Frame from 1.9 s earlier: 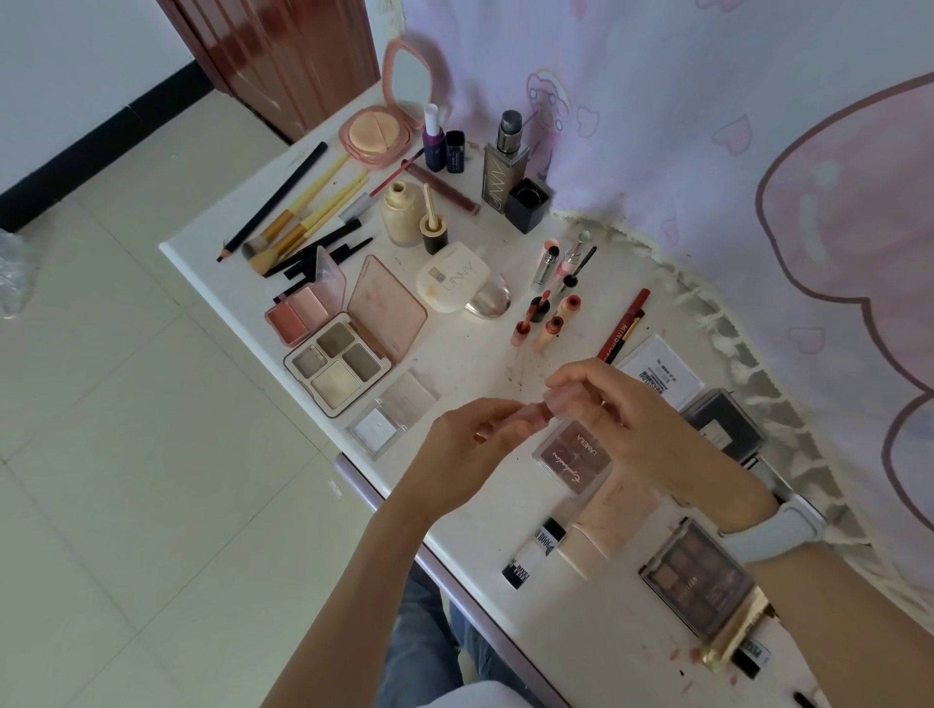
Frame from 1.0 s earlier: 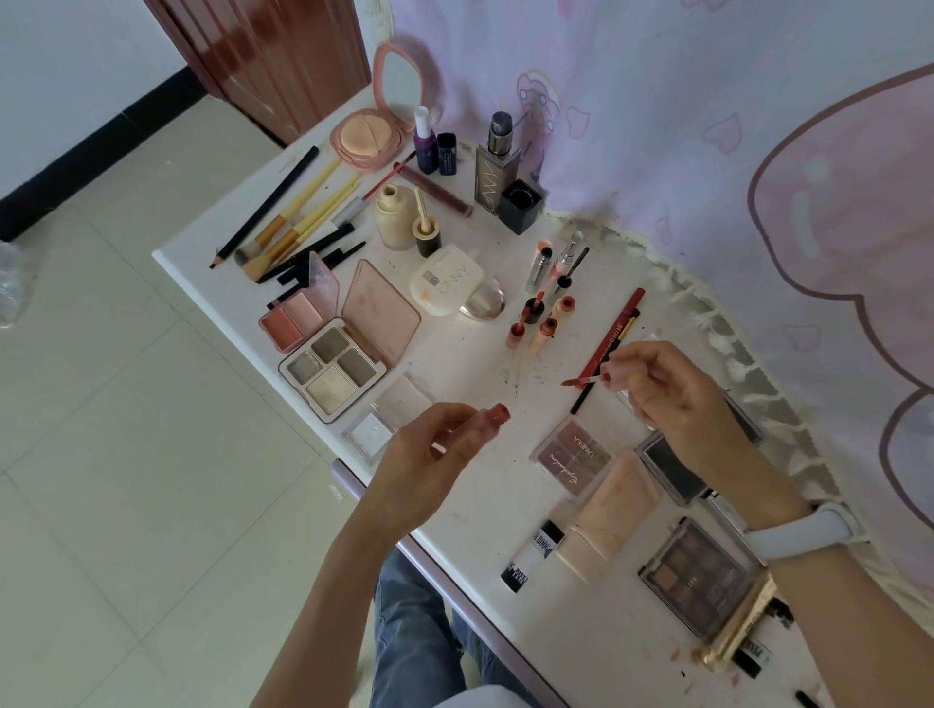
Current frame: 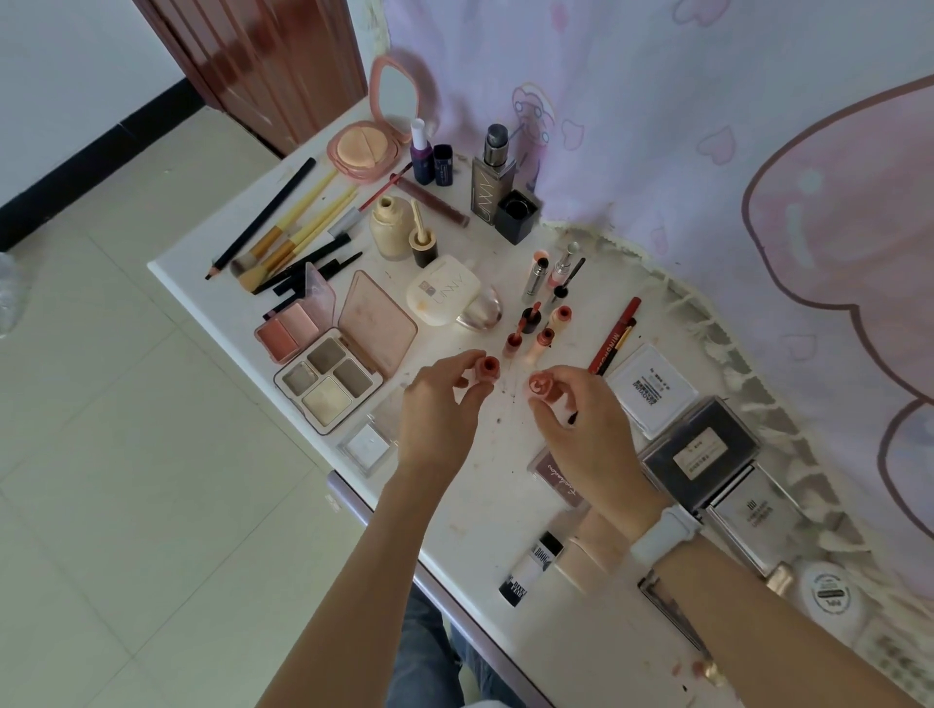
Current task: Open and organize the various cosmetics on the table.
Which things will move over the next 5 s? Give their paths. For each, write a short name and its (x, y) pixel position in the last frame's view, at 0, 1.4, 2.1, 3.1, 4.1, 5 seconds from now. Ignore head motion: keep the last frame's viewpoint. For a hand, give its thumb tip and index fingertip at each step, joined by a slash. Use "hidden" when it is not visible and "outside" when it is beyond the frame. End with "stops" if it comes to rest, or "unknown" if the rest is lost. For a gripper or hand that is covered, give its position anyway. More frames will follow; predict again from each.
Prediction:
pink lip gloss cap with wand: (541, 387) (513, 368) stops
red cosmetic pencil: (616, 333) (616, 333) (619, 319) (625, 362) (282, 365) (244, 229)
left hand: (485, 378)/(487, 351) (475, 417)/(466, 372) (503, 473)/(496, 429) (520, 439)/(507, 384) (277, 378)/(285, 359) (183, 255)/(194, 244)
right hand: (526, 398)/(534, 379) (586, 366)/(590, 366) (593, 342)/(598, 345) (648, 402)/(642, 393) (333, 354)/(313, 346) (268, 205)/(271, 210)

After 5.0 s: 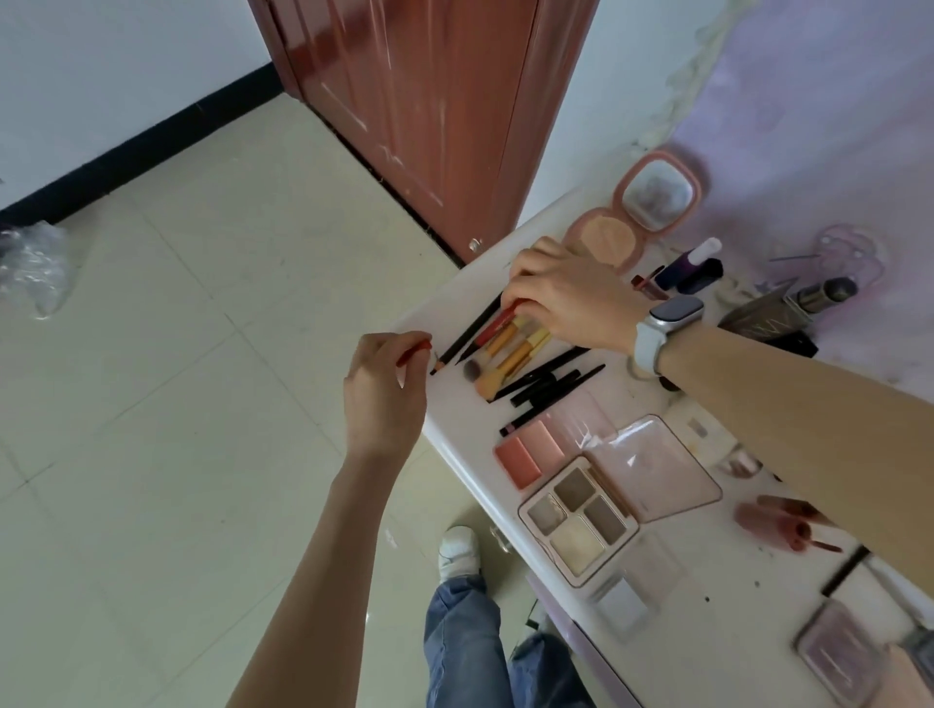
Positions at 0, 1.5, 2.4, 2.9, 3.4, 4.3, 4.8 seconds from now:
red cosmetic pencil: (490, 330) (517, 315) stops
red pencil cap: (413, 352) (494, 324) stops
thin black makeup brush with gold ferrule: (848, 569) (848, 569) (848, 569) (848, 569) (876, 564) (536, 343) (541, 331)
left hand: (417, 351)/(425, 336) (497, 328)/(488, 299) (810, 589)/(817, 550) (772, 631)/(765, 566) (778, 635)/(771, 568) (477, 437)/(428, 381) (482, 441)/(431, 385)
right hand: (513, 302)/(503, 302) (602, 307)/(577, 301) outside/(916, 536) (848, 545)/(835, 534) (882, 581)/(855, 583) (576, 289)/(576, 276) (582, 287)/(582, 272)

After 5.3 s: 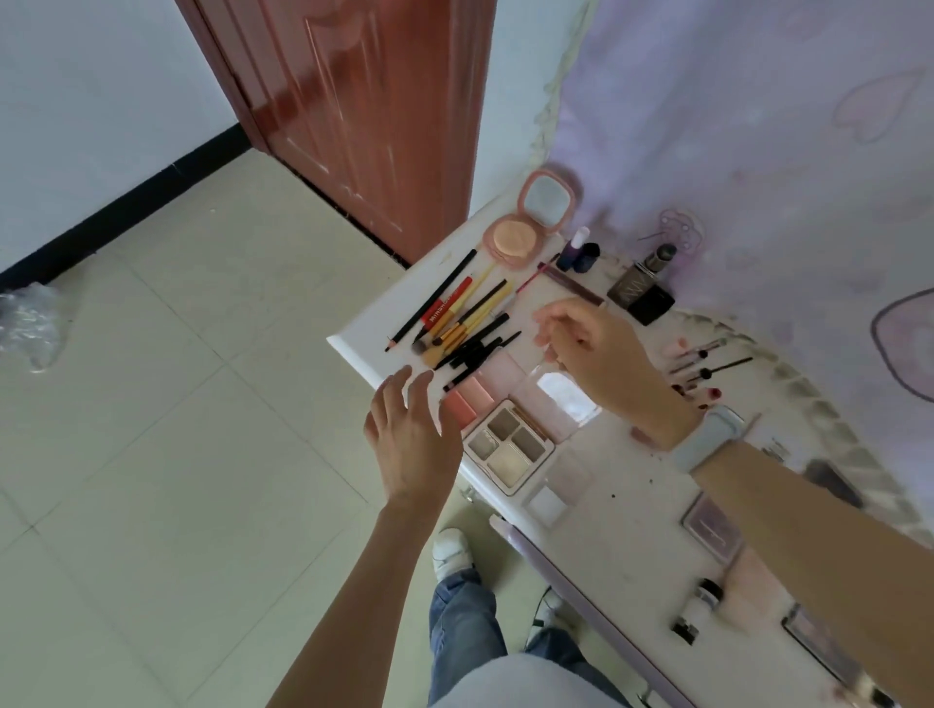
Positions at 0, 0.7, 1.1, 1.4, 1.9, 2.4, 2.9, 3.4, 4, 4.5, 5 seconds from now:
clear four-colour eyeshadow palette: (715, 526) (710, 521) (736, 522) (721, 557) (707, 542) (690, 547) (674, 546) (607, 552) stops
white glitter eyeshadow palette: (776, 445) (776, 445) (776, 445) (776, 445) (776, 445) (776, 445) (776, 445) (776, 445) (776, 445) (780, 464) (741, 558)
left hand: (442, 404)/(428, 375) (661, 542)/(654, 493) (659, 520)/(674, 510) (730, 547)/(706, 545) (717, 574)/(688, 500) (701, 572)/(681, 508) (689, 574)/(654, 512) (622, 576)/(569, 534) (639, 580)/(608, 546) (694, 565)/(692, 537) (702, 550)/(715, 536)
right hand: (549, 321)/(530, 322) (692, 533)/(704, 477) (714, 546)/(725, 466) (707, 591)/(738, 494) (715, 533)/(688, 516) (695, 547)/(668, 520) (697, 532)/(677, 529) (668, 497)/(664, 503) (748, 466)/(744, 429) (754, 473)/(781, 402) (761, 555)/(747, 510)

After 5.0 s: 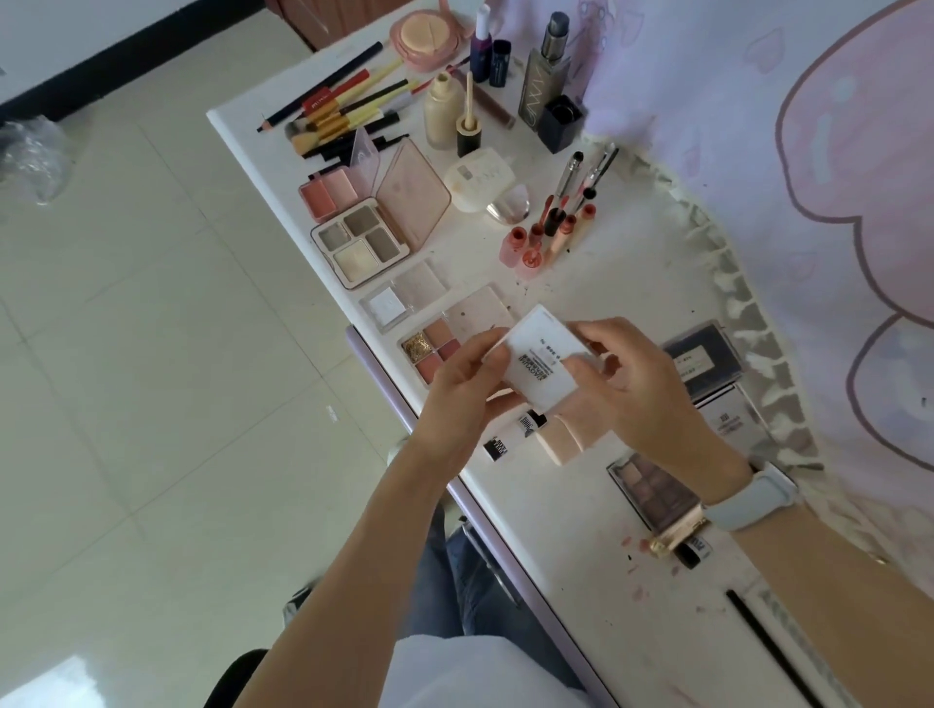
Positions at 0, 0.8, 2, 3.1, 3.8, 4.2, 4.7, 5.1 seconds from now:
white glitter eyeshadow palette: (543, 358) (483, 387) (471, 416) (483, 418) stops
white and black lip gloss tube: (511, 436) (511, 436) (511, 436) (511, 406) (535, 360) (550, 353) (536, 351) (524, 292)
black lip gloss cap with wand: (531, 420) (531, 420) (531, 420) hidden (562, 355) (580, 351) (606, 335) (656, 279)
left hand: (507, 347)/(526, 336) (465, 345)/(495, 346) (471, 458)/(437, 388) (476, 391)/(482, 364) (507, 338)/(509, 399) (528, 334)/(519, 383) (506, 328)/(504, 385) (530, 305)/(546, 302)
right hand: (566, 359)/(568, 315) (513, 422)/(504, 394) (550, 360)/(534, 349) (519, 407)/(503, 384) (571, 338)/(559, 304) (589, 339)/(574, 314) (608, 338)/(587, 314) (644, 287)/(640, 269)

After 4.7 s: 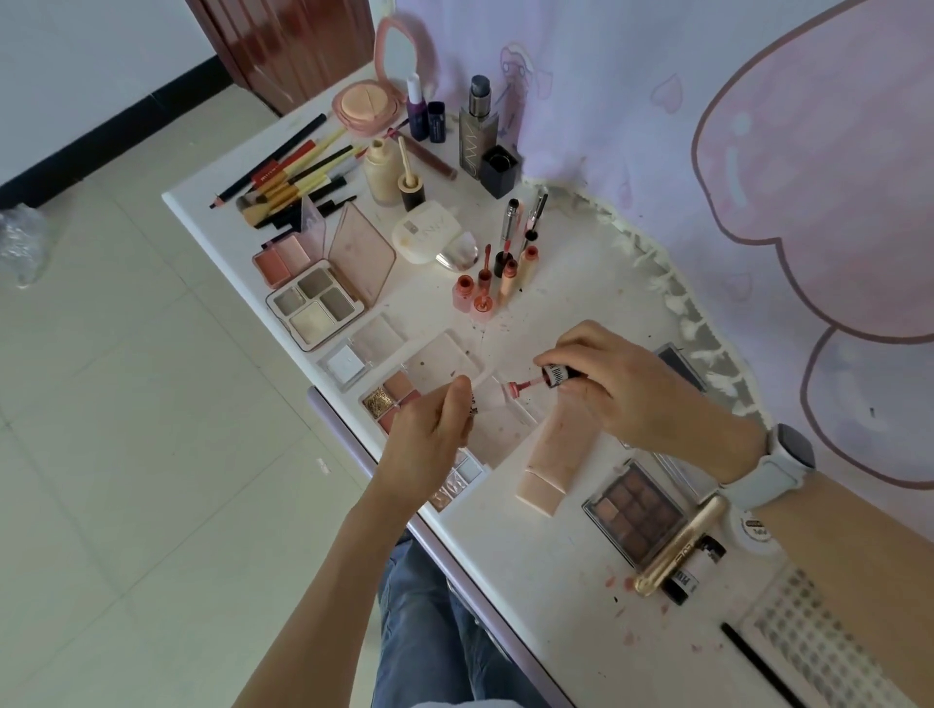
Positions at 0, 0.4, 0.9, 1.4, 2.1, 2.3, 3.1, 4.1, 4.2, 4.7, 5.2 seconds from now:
white and black lip gloss tube: (489, 397) (468, 341) (546, 305) (546, 295) stops
black lip gloss cap with wand: (556, 374) (599, 314) (569, 286) stops
peach squeeze tube: (563, 441) (563, 441) (563, 441) (563, 441) (546, 456) (551, 456) (504, 399) (602, 351) (580, 338) (560, 326) (560, 326)
peach tube cap: (539, 493) (539, 493) (539, 493) (539, 493) (539, 493) (527, 482) hidden (478, 462) (470, 444) (562, 381) (572, 374)
black rectangular powder compact: (674, 368) (674, 368) (674, 368) (674, 368) (674, 368) (674, 368) (674, 368) (674, 368) (674, 368) (674, 368) (646, 393)
left hand: (457, 377)/(462, 435) (475, 354)/(493, 348) (548, 310)/(538, 299) (547, 305)/(533, 290) (502, 423)/(507, 404) (534, 466)/(526, 438) (404, 361)/(421, 390) (486, 449)/(486, 446) (474, 430)/(481, 429) (566, 372)/(549, 354) (583, 370)/(566, 365)
right hand: (560, 376)/(537, 355) (591, 322)/(584, 305) (563, 295)/(563, 283) (571, 299)/(570, 271) (583, 473)/(548, 432) (579, 479)/(560, 439) (531, 381)/(503, 386) (640, 358)/(617, 353) (608, 340)/(594, 338) (641, 321)/(623, 311) (599, 413)/(632, 344)

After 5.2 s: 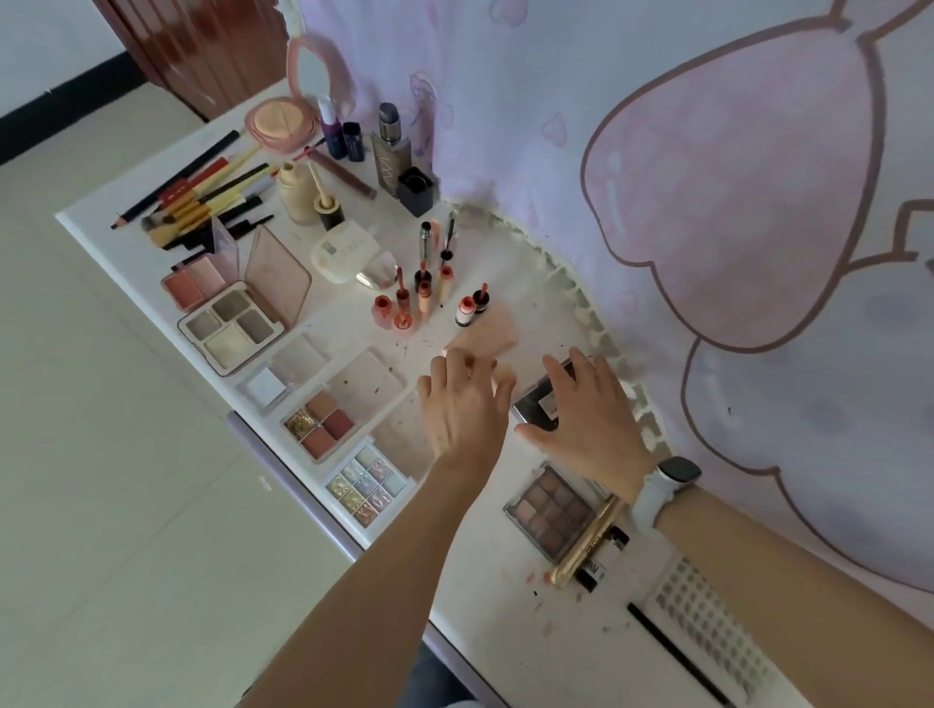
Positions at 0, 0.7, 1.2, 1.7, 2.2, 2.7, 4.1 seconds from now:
black rectangular powder compact: (552, 401) (550, 401) (492, 492) (473, 603) (494, 628) (461, 576) (478, 538)
left hand: (500, 381)/(485, 377) (498, 403)/(528, 402) (457, 444)/(462, 425) (464, 531)/(444, 497) (475, 567)/(448, 524) (422, 555)/(390, 527) (497, 531)/(445, 483)
right hand: (517, 420)/(546, 354) (519, 403)/(555, 357) (500, 498)/(505, 478) (481, 573)/(493, 591) (506, 596)/(507, 611) (505, 525)/(516, 529) (566, 455)/(567, 414)

